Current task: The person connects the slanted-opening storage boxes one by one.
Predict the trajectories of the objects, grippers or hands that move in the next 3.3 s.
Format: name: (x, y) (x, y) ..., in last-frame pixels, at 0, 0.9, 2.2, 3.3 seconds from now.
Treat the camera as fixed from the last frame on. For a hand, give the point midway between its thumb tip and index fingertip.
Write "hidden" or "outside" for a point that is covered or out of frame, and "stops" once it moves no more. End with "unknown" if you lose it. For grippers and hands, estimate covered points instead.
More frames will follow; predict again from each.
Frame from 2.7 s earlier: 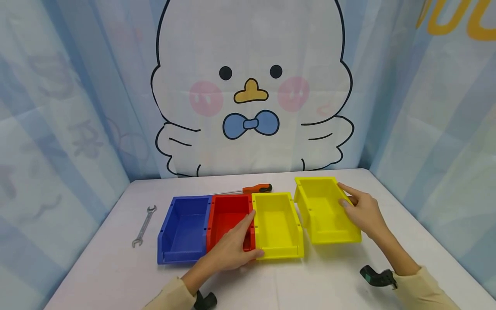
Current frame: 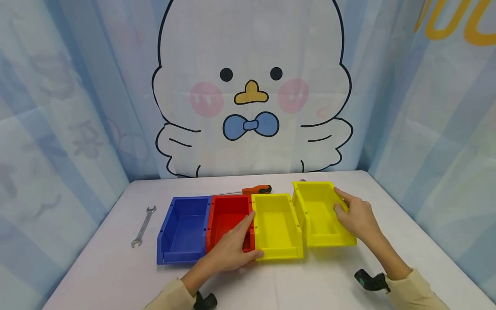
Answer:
yellow storage box: (323, 214) (322, 214) (322, 217) (319, 224)
right hand: (336, 196) (301, 192) (297, 197) (296, 205)

